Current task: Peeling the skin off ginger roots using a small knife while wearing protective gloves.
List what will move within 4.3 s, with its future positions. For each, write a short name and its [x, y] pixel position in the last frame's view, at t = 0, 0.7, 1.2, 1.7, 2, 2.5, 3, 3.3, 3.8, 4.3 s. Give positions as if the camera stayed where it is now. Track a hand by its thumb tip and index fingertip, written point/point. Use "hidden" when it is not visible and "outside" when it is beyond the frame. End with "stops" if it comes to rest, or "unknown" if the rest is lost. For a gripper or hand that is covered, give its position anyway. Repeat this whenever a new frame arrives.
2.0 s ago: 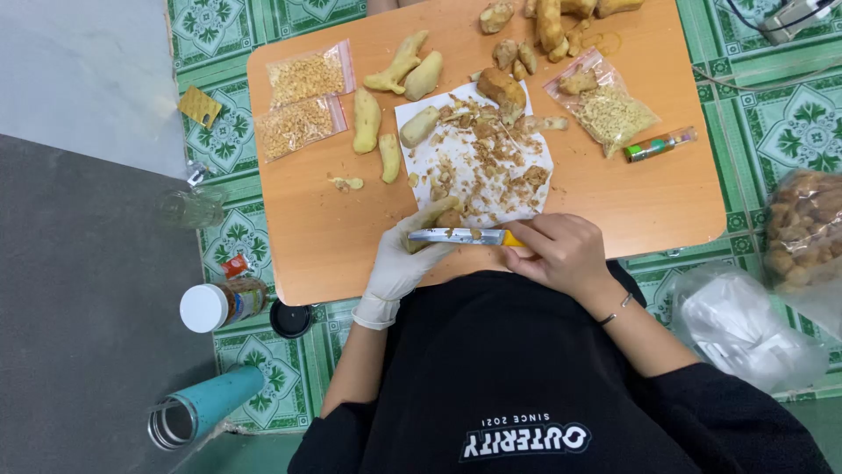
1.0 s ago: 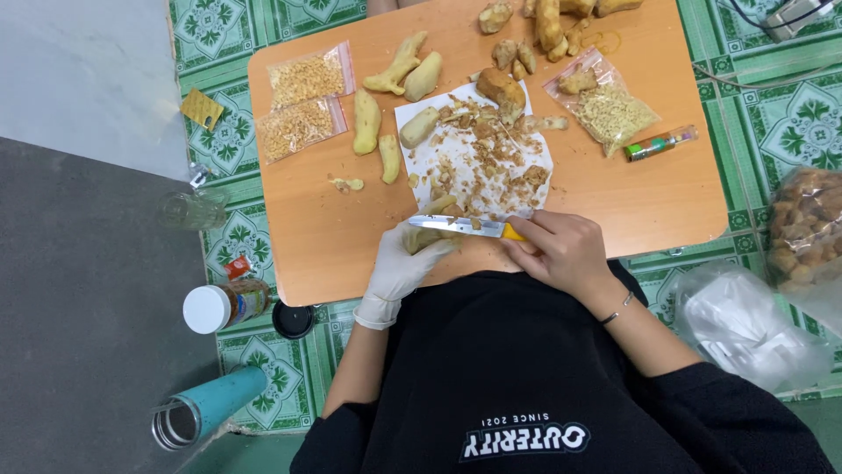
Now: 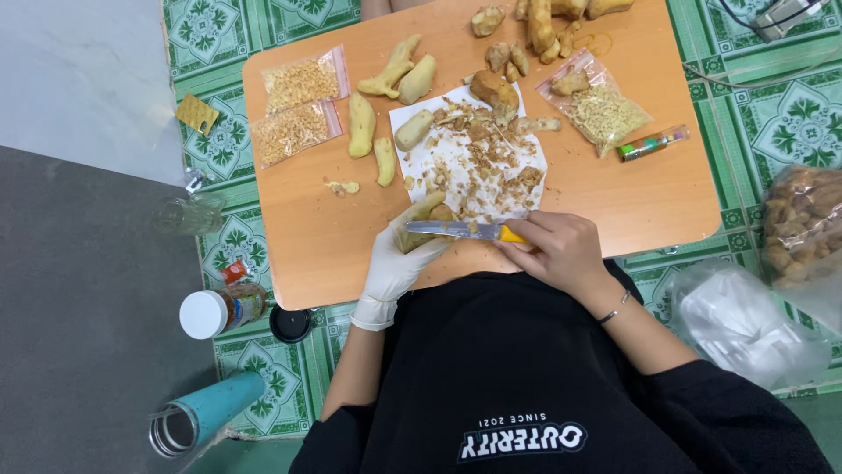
yellow-handled knife: [482, 232] [484, 229] [488, 212] [492, 205] [490, 204] [498, 186] [488, 194] stops
small partly peeled ginger piece: [441, 217] [441, 218] [455, 232] [454, 231] [446, 222] [426, 201] [368, 146] [362, 153] [354, 160] [351, 162]
left hand: [449, 242]/[435, 195] [450, 244]/[435, 197] [471, 254]/[461, 212] [454, 248]/[459, 218] [447, 226]/[451, 207] [426, 215]/[423, 186] [369, 161]/[368, 143] [362, 167]/[356, 148] [366, 169]/[342, 147] [362, 175]/[336, 147]
right hand: [500, 241]/[508, 227] [503, 238]/[510, 225] [505, 227]/[513, 214] [507, 224]/[518, 208] [506, 222]/[516, 208] [517, 211]/[529, 195] [433, 279]/[426, 256] [421, 292]/[410, 271] [421, 282]/[423, 272] [422, 288]/[417, 273]

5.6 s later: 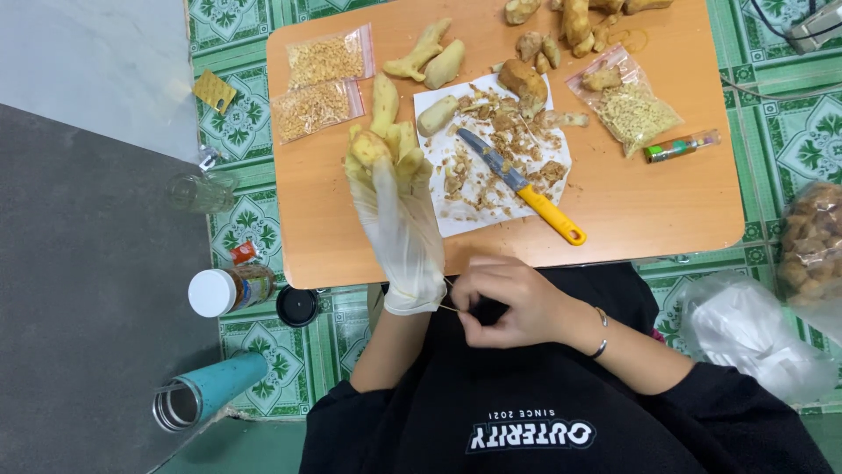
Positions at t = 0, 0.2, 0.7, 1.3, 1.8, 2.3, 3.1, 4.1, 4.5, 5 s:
yellow-handled knife: [518, 186] [518, 186] [518, 186] [518, 186] [518, 186] [518, 186] [518, 186] [518, 186] [530, 191] [553, 185]
small partly peeled ginger piece: [370, 149] [360, 155] [369, 150] [358, 141] [352, 108] [406, 139] [357, 138] [442, 172] [452, 186] [451, 182]
left hand: [383, 161]/[357, 133] [371, 162]/[344, 129] [381, 163]/[351, 139] [364, 147]/[339, 123] [381, 120]/[335, 89] [403, 146]/[374, 107] [368, 140]/[342, 111] [464, 188]/[436, 143] [471, 204]/[449, 160] [467, 198]/[447, 156]
right hand: [454, 315]/[462, 310] [468, 289]/[466, 287] [449, 304]/[438, 296] [418, 296]/[438, 267] [398, 410]/[423, 394] [446, 333]/[432, 276] [406, 270]/[384, 260] [532, 233]/[533, 201] [565, 231]/[569, 201] [583, 206]/[614, 211]

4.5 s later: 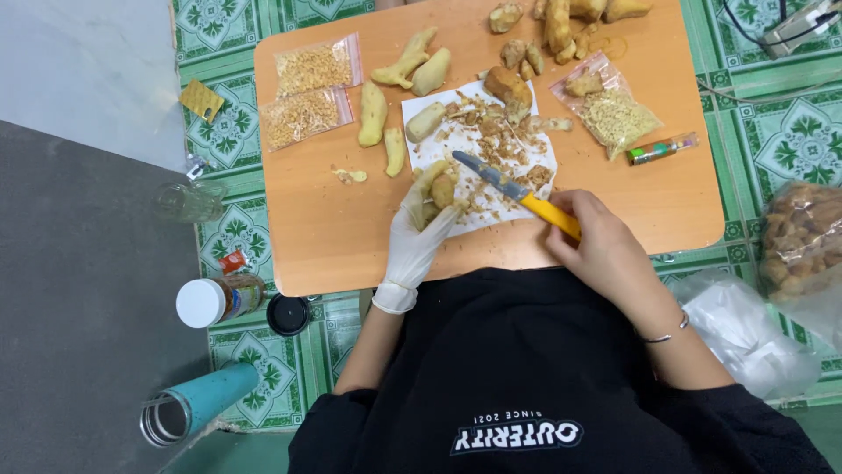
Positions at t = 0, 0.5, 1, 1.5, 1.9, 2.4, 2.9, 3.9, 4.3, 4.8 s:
yellow-handled knife: [518, 195] [541, 189] [589, 210] [644, 167] [510, 209] [517, 201] [516, 197] [511, 207] stops
small partly peeled ginger piece: [442, 191] [441, 187] [443, 189] [454, 196] stops
left hand: [461, 208]/[439, 165] [457, 203]/[436, 161] [457, 213]/[443, 166] [465, 221]/[453, 172] [469, 223]/[451, 182] [476, 222]/[455, 178] [481, 224]/[460, 179] [474, 225]/[460, 188] [475, 226]/[460, 184] [470, 219]/[455, 180]
right hand: [553, 234]/[556, 204] [570, 210]/[600, 214] [627, 232]/[642, 251] [679, 204]/[664, 204] [534, 228]/[529, 206] [532, 217]/[532, 200] [534, 215]/[532, 200] [531, 225]/[531, 207] stops

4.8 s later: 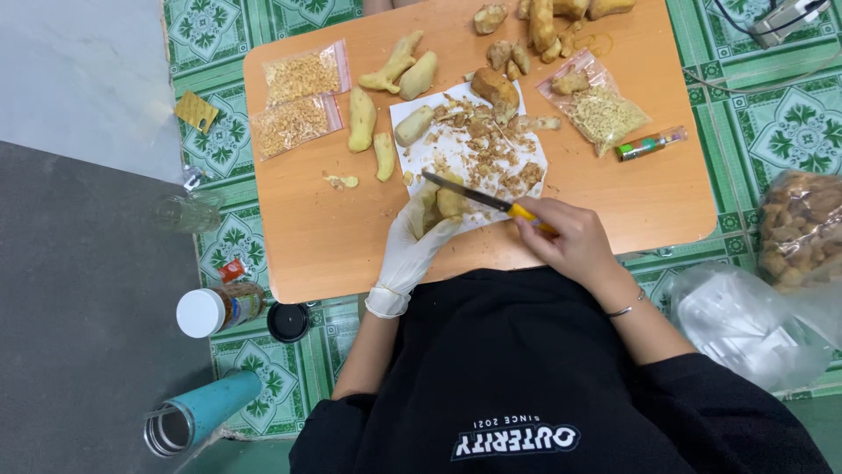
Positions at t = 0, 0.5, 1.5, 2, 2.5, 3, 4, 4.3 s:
yellow-handled knife: [497, 204] [495, 207] [496, 206] [502, 209] [488, 224] [508, 191] [500, 204] [499, 199]
small partly peeled ginger piece: [449, 203] [450, 204] [459, 213] [457, 210] [452, 208] [456, 212] [460, 214] [463, 216]
left hand: [460, 221]/[445, 184] [459, 224]/[448, 189] [468, 236]/[454, 193] [461, 234]/[446, 197] [464, 231]/[448, 188] [472, 233]/[456, 188] [470, 239]/[454, 192] [477, 240]/[462, 196]

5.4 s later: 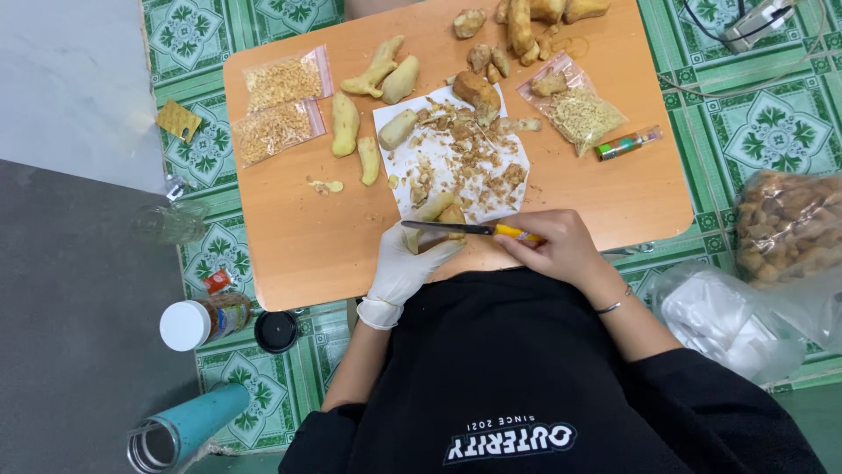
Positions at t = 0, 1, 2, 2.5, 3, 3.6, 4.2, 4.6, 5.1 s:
yellow-handled knife: [479, 229] [488, 207] [485, 205] [479, 219] [478, 229] [477, 230] [482, 231] [477, 221] [477, 223]
small partly peeled ginger piece: [450, 220] [436, 216] [430, 207] [437, 207] [445, 213] stops
left hand: [459, 249]/[445, 209] [449, 240]/[432, 201] [449, 227]/[430, 188] [451, 229]/[435, 192] [457, 235]/[443, 197] [461, 233]/[448, 195] [458, 231]/[441, 186] [454, 237]/[442, 189] [455, 239]/[447, 190]
right hand: [503, 239]/[502, 228] [507, 221]/[511, 224] [509, 220]/[505, 207] [503, 233]/[499, 220] [499, 238]/[498, 228] [498, 237]/[500, 225] [502, 238]/[503, 231] [497, 233]/[497, 220] [500, 234]/[498, 221]

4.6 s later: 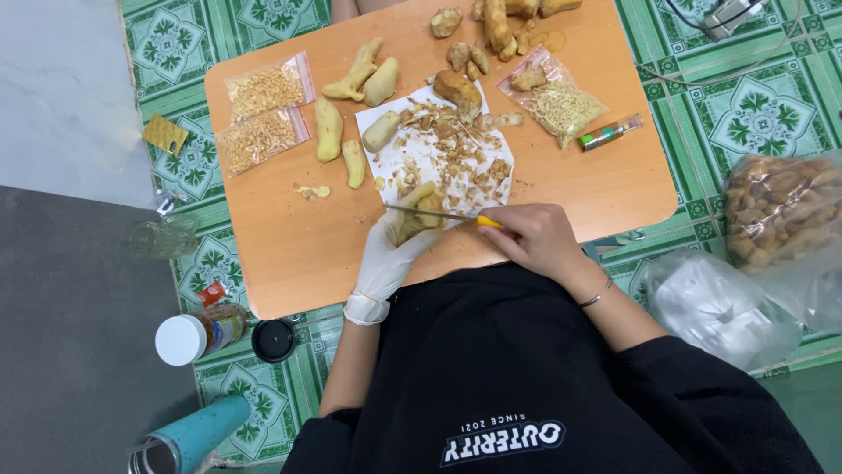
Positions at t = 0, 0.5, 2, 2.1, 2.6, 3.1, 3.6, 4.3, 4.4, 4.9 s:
left hand: [441, 236]/[427, 188] [442, 237]/[432, 189] [450, 245]/[439, 199] [442, 243]/[429, 198] [439, 235]/[432, 204] [443, 235]/[432, 204] [444, 238]/[431, 205] [437, 239]/[427, 201] [445, 245]/[434, 202] [439, 239]/[427, 203]

